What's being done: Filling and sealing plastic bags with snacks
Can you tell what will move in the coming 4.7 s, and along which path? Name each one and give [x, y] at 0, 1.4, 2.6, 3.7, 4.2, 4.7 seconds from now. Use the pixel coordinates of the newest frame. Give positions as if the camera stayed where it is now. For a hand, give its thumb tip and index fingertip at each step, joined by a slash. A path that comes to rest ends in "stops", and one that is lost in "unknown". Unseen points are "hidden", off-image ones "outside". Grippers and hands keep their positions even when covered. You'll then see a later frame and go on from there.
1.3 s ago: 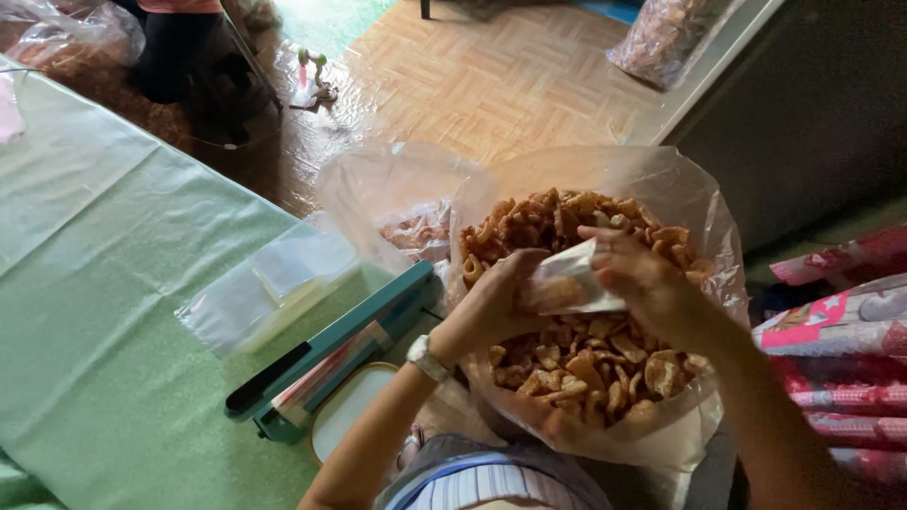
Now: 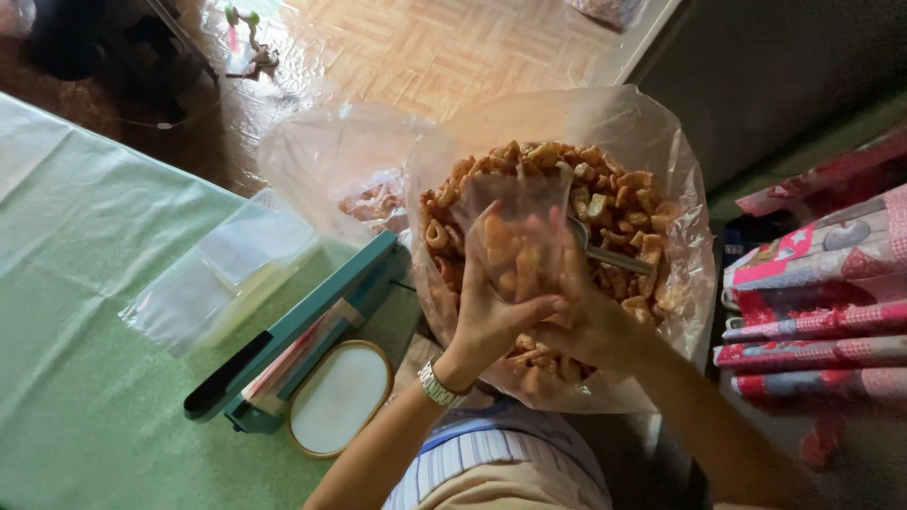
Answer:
small clear snack bag: [517, 241] [470, 250] [391, 328] [318, 394] [318, 385] [309, 398]
left hand: [576, 305]/[505, 197] [490, 312]/[444, 240] [383, 387]/[351, 307] [296, 421]/[285, 381] [298, 409]/[294, 372] [294, 398]/[284, 383]
right hand: [518, 309]/[549, 208] [511, 308]/[521, 305] [448, 380]/[434, 292] [348, 385]/[331, 383] [352, 363]/[326, 351] [324, 374]/[309, 365]

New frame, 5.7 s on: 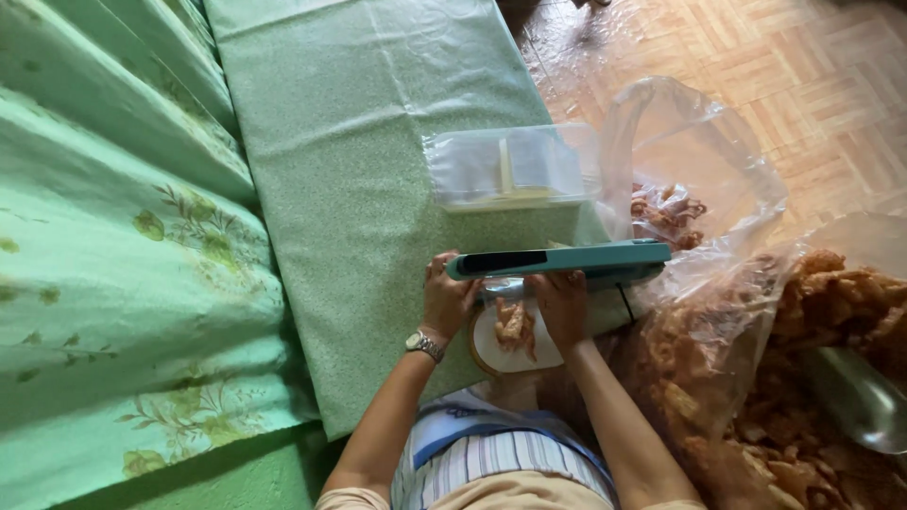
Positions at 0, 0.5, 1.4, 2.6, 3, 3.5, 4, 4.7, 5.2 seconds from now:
left hand: [482, 277]/[472, 280] [475, 270]/[477, 265] [491, 255]/[486, 266] [494, 227]/[484, 223] [497, 229]/[480, 239] [499, 218]/[481, 238] [496, 224]/[477, 237] [499, 234]/[479, 234] [521, 169]/[495, 169]
right hand: [532, 278]/[529, 274] [528, 267]/[529, 265] [481, 221]/[491, 190] [490, 220]/[485, 194] [543, 272]/[543, 265] [496, 288]/[514, 308] [501, 285]/[519, 305] [500, 295]/[522, 310] [505, 300]/[523, 292]

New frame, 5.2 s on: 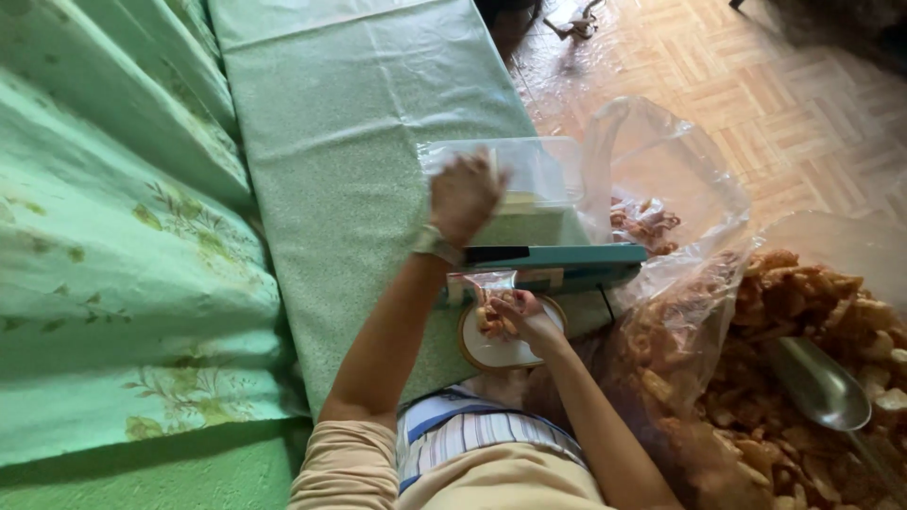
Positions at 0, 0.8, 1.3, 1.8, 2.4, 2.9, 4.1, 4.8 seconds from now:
small clear snack bag: [493, 305] [506, 310] [568, 316] [686, 171] hidden hidden hidden hidden
small clear snack bag: hidden hidden hidden hidden [512, 180] [535, 163] [746, 301] [629, 292]
metal scoop: [828, 387] [828, 387] [828, 387] [828, 387] [828, 387] [828, 387] [798, 394] [743, 371]
left hand: [509, 170]/[484, 171] [488, 310]/[481, 292] [546, 342]/[544, 285] [501, 164]/[506, 154] [497, 188]/[515, 165] [522, 165]/[525, 160] [710, 319]/[707, 295] [652, 343]/[644, 342]
right hand: [492, 298]/[509, 293] [513, 327]/[514, 303] [564, 354]/[577, 319] [600, 210]/[649, 191] [514, 190]/[517, 190] [541, 163]/[552, 158] [851, 451]/[859, 411] [799, 412]/[787, 379]

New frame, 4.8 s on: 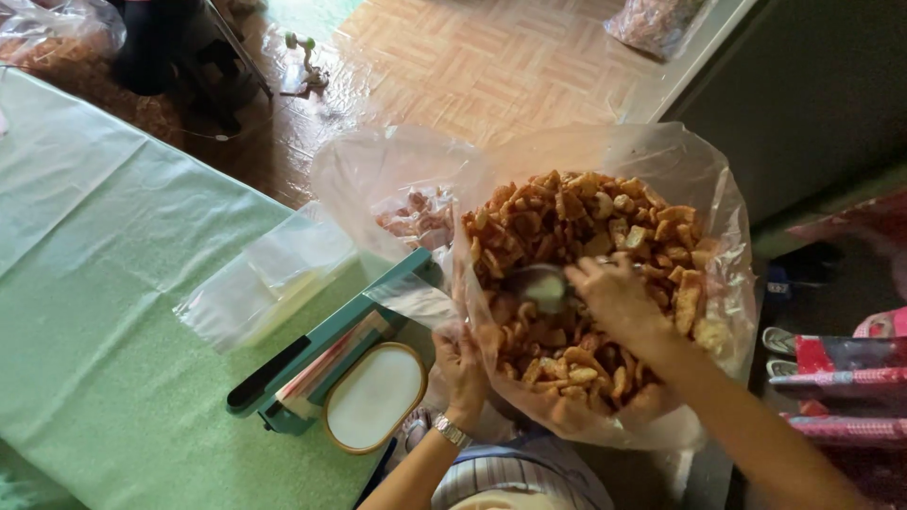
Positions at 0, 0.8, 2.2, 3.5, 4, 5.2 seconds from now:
small clear snack bag: [417, 300] [432, 321] [562, 239] [567, 274] [548, 289] [463, 331]
metal scoop: [544, 288] [540, 316] [649, 288] [692, 287] [564, 281] [564, 281]
left hand: [460, 327]/[460, 328] [456, 345]/[453, 340] [558, 238]/[559, 253] [568, 238]/[550, 240] [566, 242]/[563, 236] [400, 423]/[421, 311]
right hand: [591, 291]/[567, 274] [580, 315]/[561, 300] [701, 327]/[690, 293] [760, 321]/[753, 299] [594, 293]/[593, 277] [478, 382]/[509, 328]

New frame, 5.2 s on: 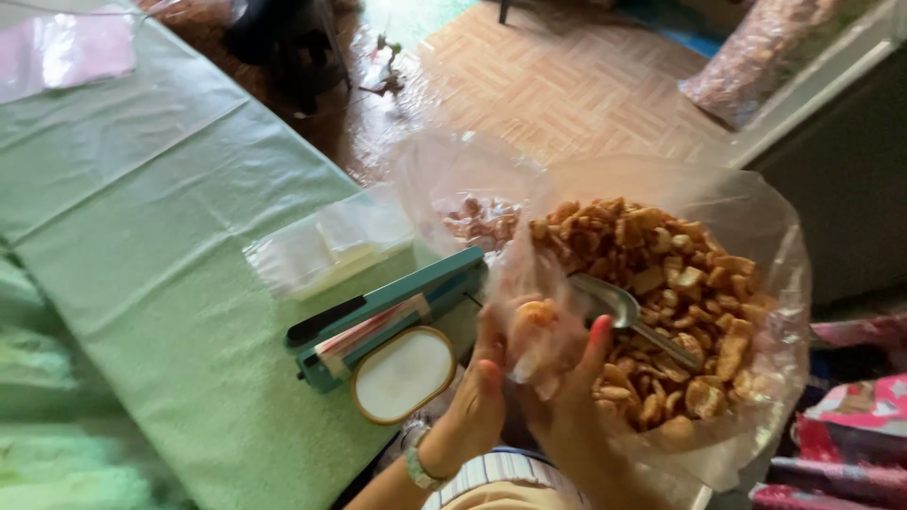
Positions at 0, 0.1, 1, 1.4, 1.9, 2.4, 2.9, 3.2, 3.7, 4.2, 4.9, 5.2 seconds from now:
small clear snack bag: [533, 312] [517, 331] [391, 340] [374, 354] [371, 355] [385, 405] [368, 368] [378, 360] [377, 357] [381, 358] [404, 368] [395, 366]
left hand: [482, 364]/[503, 283] [437, 368]/[456, 291] [378, 374]/[364, 334] [375, 377]/[359, 341] [369, 352]/[368, 341] [356, 390]/[347, 406] [339, 340]/[329, 346] [340, 342]/[328, 338] [344, 342]/[348, 327] [346, 320]/[354, 327] [378, 323]/[377, 319] [370, 323]/[365, 315]
right hand: [526, 369]/[568, 324] [515, 344]/[478, 327] [426, 341]/[409, 327] [406, 348]/[382, 339] [382, 347]/[377, 337] [418, 362]/[419, 362] [378, 326]/[380, 324] [393, 318]/[397, 317] [397, 318]/[395, 319] [299, 280]/[294, 255] [302, 298]/[303, 264] [305, 295]/[305, 264]

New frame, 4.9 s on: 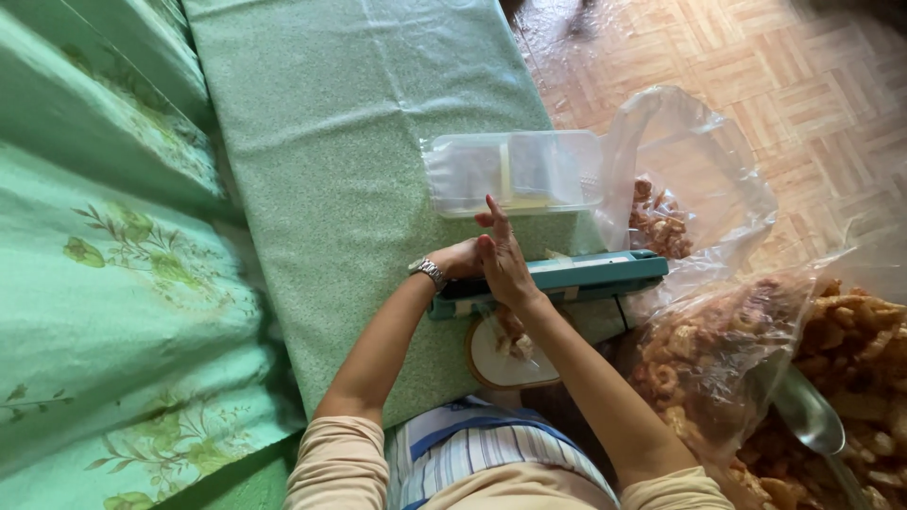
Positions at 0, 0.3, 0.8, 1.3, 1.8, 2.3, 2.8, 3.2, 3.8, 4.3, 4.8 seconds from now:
small clear snack bag: [510, 329] [511, 329] [513, 336] [513, 336] [509, 329] [507, 328] [507, 334] [506, 327] [514, 321] [535, 352] [756, 303]
teal heat sealer arm: [556, 275] [557, 274] [562, 272] [564, 278] [563, 278] [563, 278] [563, 282] [571, 282] stops
left hand: [501, 270]/[498, 263] [502, 273]/[496, 259] [487, 241]/[477, 239] [479, 246]/[473, 253] [489, 247]/[475, 258] [490, 247]/[476, 258] [494, 245]/[479, 255] [534, 234]/[526, 225] [480, 291]/[477, 279] [528, 366]/[532, 341] [578, 379]/[579, 336]
right hand: [483, 239]/[490, 196] [488, 237]/[492, 196] [491, 235]/[484, 204] [512, 234]/[483, 225] [523, 327]/[542, 307] [495, 317]/[509, 323] [501, 308]/[512, 319] [499, 314]/[510, 308] [508, 322]/[509, 311] [540, 377]/[542, 344] [713, 327]/[751, 325]

